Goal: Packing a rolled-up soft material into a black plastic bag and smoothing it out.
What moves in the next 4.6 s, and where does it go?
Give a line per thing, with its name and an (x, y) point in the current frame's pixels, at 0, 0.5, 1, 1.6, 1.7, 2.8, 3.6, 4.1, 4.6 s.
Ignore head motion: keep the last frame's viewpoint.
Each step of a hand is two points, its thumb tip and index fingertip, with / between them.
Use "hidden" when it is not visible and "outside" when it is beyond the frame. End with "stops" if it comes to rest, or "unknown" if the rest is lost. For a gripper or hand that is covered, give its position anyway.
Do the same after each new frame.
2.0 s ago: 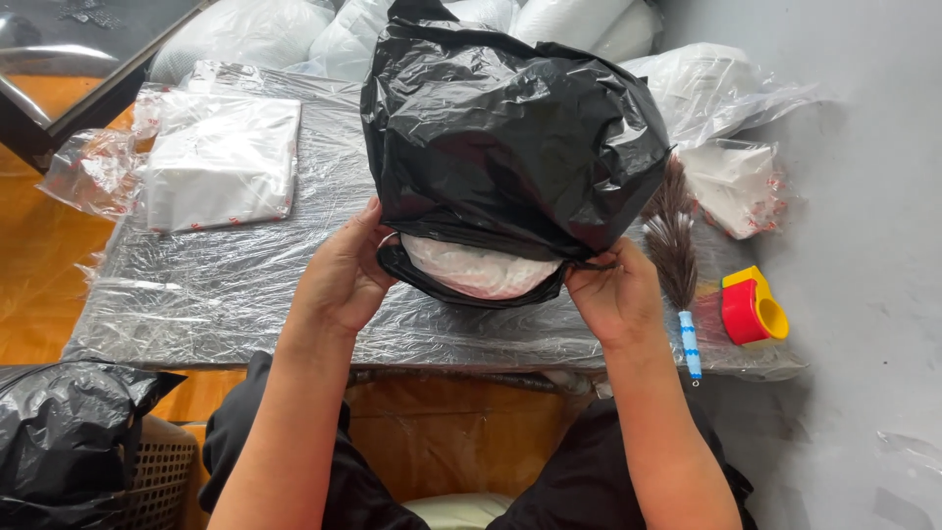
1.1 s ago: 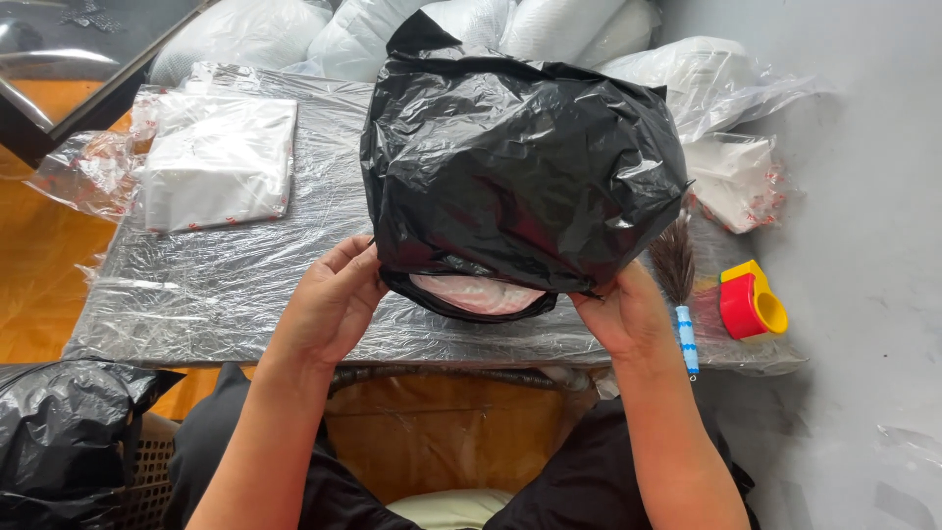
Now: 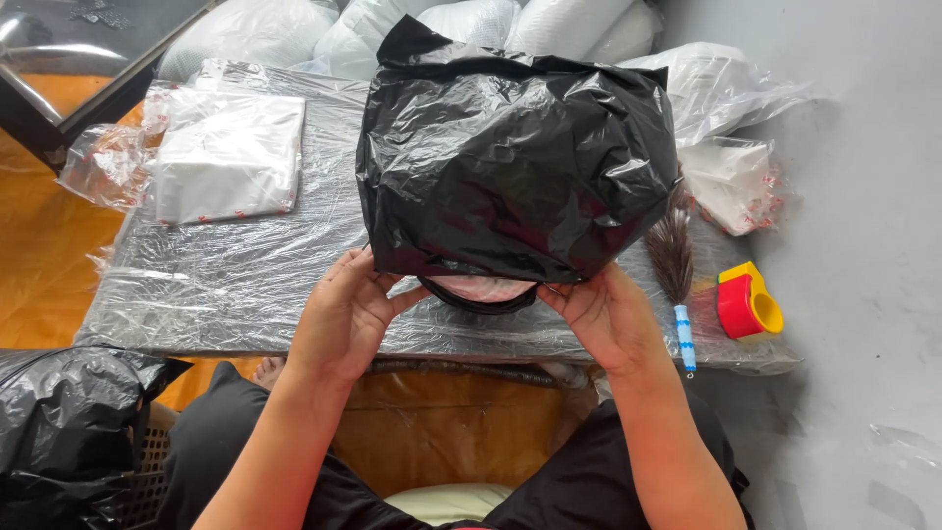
loose black plastic bag: (515, 159) (516, 145) (511, 153) (511, 152) (508, 150) (514, 164) (514, 179) (522, 211) (511, 422)
black-wrapped roll of soft material: (478, 294) (478, 294) (478, 294) (478, 294) (478, 294) (478, 294) (478, 294) (493, 293) (501, 293)
left hand: (374, 247)/(376, 256) (375, 240)/(369, 243) (365, 232)/(373, 234) (376, 236)/(372, 236) (375, 227)/(372, 231) (379, 219)/(389, 223) (380, 217)/(390, 218) (392, 224)/(386, 216) (405, 353)/(409, 345)
right hand: (596, 251)/(571, 254) (600, 239)/(578, 220) (589, 234)/(561, 222) (547, 244)/(514, 241) (545, 241)/(512, 239) (547, 218)/(531, 214) (542, 205)/(539, 198) (539, 250)/(547, 238) (569, 383)/(573, 377)

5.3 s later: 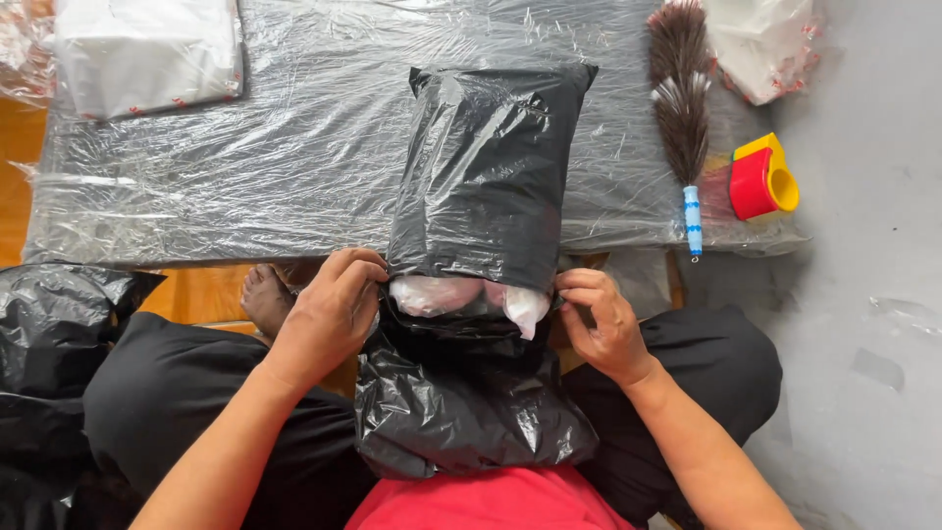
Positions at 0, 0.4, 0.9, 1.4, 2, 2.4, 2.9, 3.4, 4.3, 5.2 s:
loose black plastic bag: (471, 400) (467, 408) (467, 414) (455, 422) (450, 418) (464, 401) (468, 399) (476, 383) (466, 371) (507, 299)
black-wrapped roll of soft material: (486, 191) (481, 203) (474, 201) (470, 201) (465, 193) (460, 181) (461, 177) (464, 165) (469, 154) (487, 82)
left hand: (374, 284)/(382, 283) (380, 293)/(377, 304) (385, 322)/(386, 314) (399, 311)/(378, 313) (402, 290)/(402, 284) (410, 265)/(412, 257) (421, 278)/(397, 274) (407, 229)/(403, 244) (401, 244)/(392, 236) (376, 139)/(378, 172)
right hand: (562, 299)/(560, 294) (560, 307)/(555, 313) (545, 324)/(547, 324) (540, 333)/(541, 327) (540, 322)/(542, 321) (567, 266)/(570, 262) (563, 257)/(566, 254) (556, 229)/(556, 226) (555, 241)/(556, 234) (586, 167)/(572, 177)

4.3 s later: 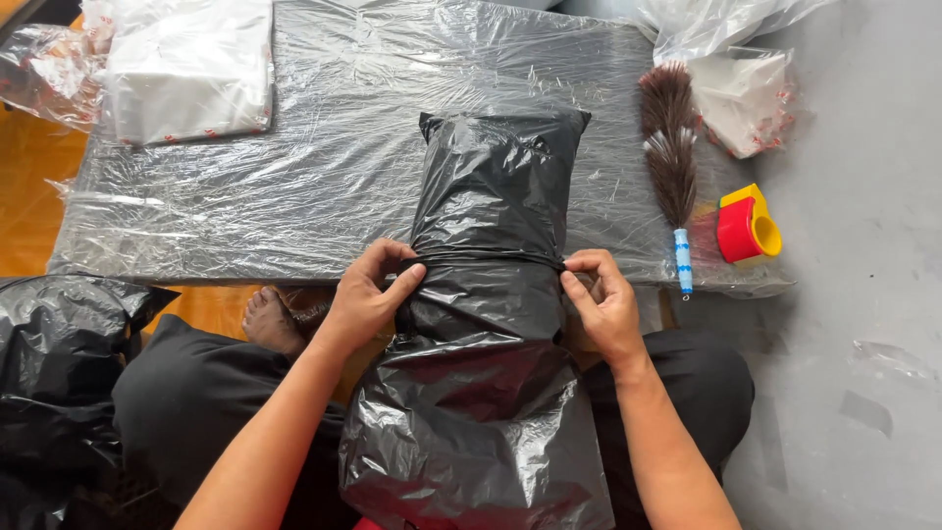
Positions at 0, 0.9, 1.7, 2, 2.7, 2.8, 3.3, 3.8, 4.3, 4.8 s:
loose black plastic bag: (478, 395) (518, 327) (491, 44) (474, 43) (484, 45) (486, 42) (485, 52) (498, 62) (538, 57) (531, 329)
black-wrapped roll of soft material: (496, 191) (500, 132) (484, 212) (483, 219) (483, 221) (482, 221) (484, 223) (483, 228) (483, 217) (478, 138)
left hand: (423, 271)/(414, 264) (405, 176)/(405, 205) (395, 129)/(381, 106) (393, 139)/(378, 124) (392, 162)/(390, 171) (390, 158)/(387, 166) (402, 154)/(401, 162) (406, 168)/(401, 181) (399, 146)/(402, 159) (419, 227)/(420, 225)
right hand: (565, 274)/(566, 267) (593, 207)/(580, 217) (596, 136)/(587, 152) (597, 146)/(581, 157) (593, 175)/(581, 187) (590, 172)/(576, 180) (576, 186)/(575, 172) (562, 197)/(569, 195) (583, 180)/(573, 183) (567, 234)/(569, 220)

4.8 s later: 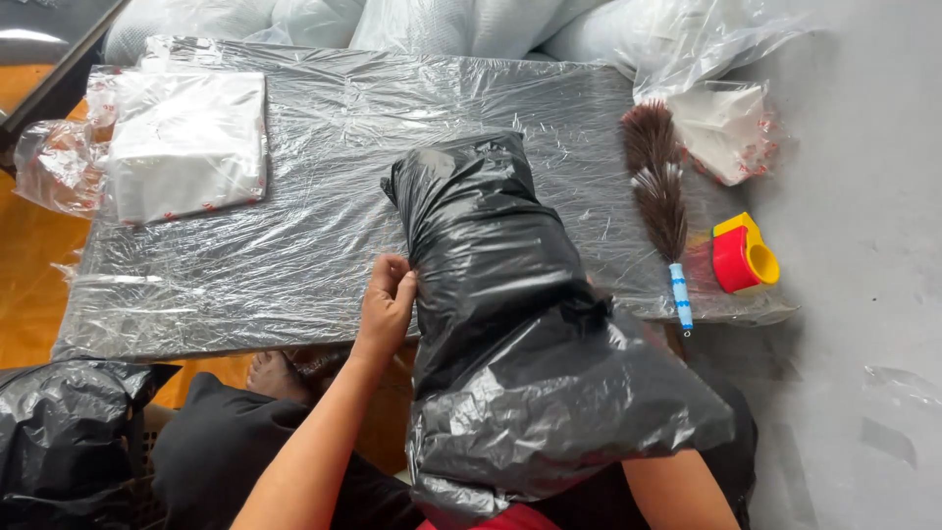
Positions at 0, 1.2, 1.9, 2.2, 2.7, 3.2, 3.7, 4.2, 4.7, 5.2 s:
loose black plastic bag: (530, 368) (502, 397) (507, 393) (509, 389) (497, 378) (503, 382) (528, 279) (523, 192) (484, 157) (478, 142)
black-wrapped roll of soft material: (464, 184) (497, 212) (487, 209) (489, 206) (487, 203) (485, 208) (485, 251) (485, 299) (468, 286) (469, 277)
left hand: (410, 276)/(412, 273) (440, 264)/(436, 267) (433, 274)/(419, 285) (424, 260)/(418, 271) (424, 241)/(419, 260) (414, 269)/(418, 276) (392, 236)/(397, 249) (391, 235)/(395, 243) (395, 241)/(412, 258) (386, 232)/(405, 243)
right hand: (559, 269)/(560, 255) (542, 253)/(539, 257) (551, 263)/(553, 261) (554, 257)/(554, 265) (547, 249)/(549, 257) (551, 266)/(546, 275) (549, 258)/(546, 255) (554, 249)/(545, 254) (542, 241)/(539, 253) (538, 232)/(531, 235)

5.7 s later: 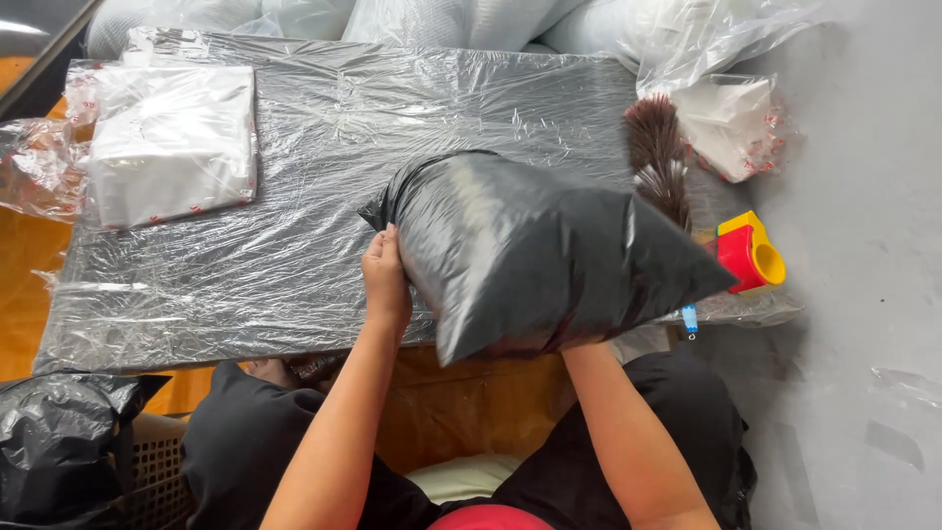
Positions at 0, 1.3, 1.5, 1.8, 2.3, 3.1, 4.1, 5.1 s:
loose black plastic bag: (533, 253) (487, 363) (487, 352) (485, 348) (486, 320) (454, 335) (445, 340) (476, 338)
black-wrapped roll of soft material: (395, 199) (478, 205) (479, 197) (474, 198) (479, 187) (461, 195) (461, 192) (489, 193)
left hand: (388, 221)/(404, 241) (425, 240)/(421, 231) (427, 227)/(420, 221) (436, 226)/(425, 221) (434, 211)/(431, 208) (392, 215)/(380, 220) (373, 222)/(376, 227) (394, 195)/(399, 203)
right hand: (526, 249)/(523, 239) (540, 248)/(537, 243) (543, 236)/(537, 231) (533, 236)/(528, 235) (542, 218)/(537, 226) (530, 250)/(531, 246) (529, 241)/(529, 246) (567, 228)/(563, 228)

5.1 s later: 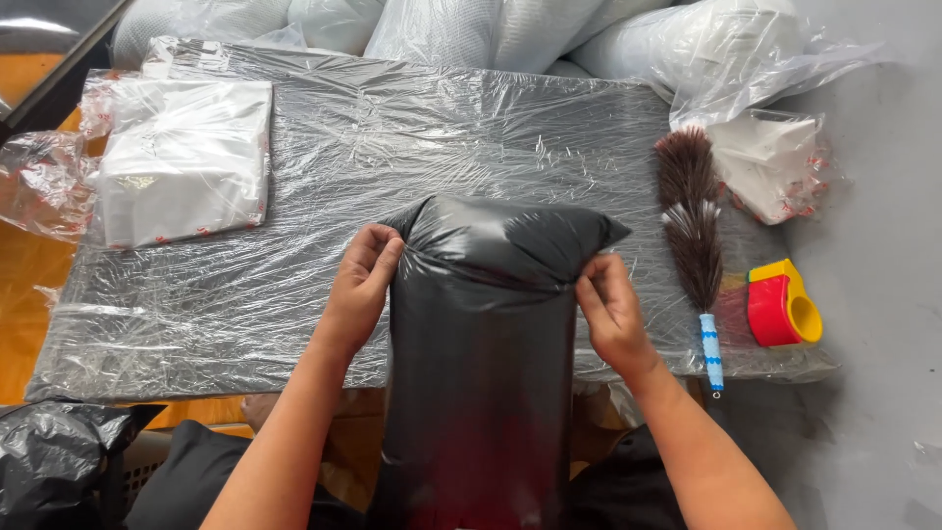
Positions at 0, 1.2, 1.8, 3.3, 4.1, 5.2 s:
loose black plastic bag: (478, 397) (481, 365) (490, 361) (492, 368) (457, 369) (419, 362)
black-wrapped roll of soft material: (500, 238) (501, 213) (495, 207) (506, 215) (520, 211) (416, 183)
left hand: (397, 239)/(402, 246) (445, 225)/(441, 214) (446, 222)/(442, 220) (435, 219)/(435, 225) (397, 230)/(401, 236) (389, 228)/(405, 196)
right hand: (583, 279)/(579, 279) (537, 238)/(539, 235) (552, 220)/(549, 227) (574, 234)/(570, 233) (548, 249)/(549, 245) (483, 239)/(489, 232)

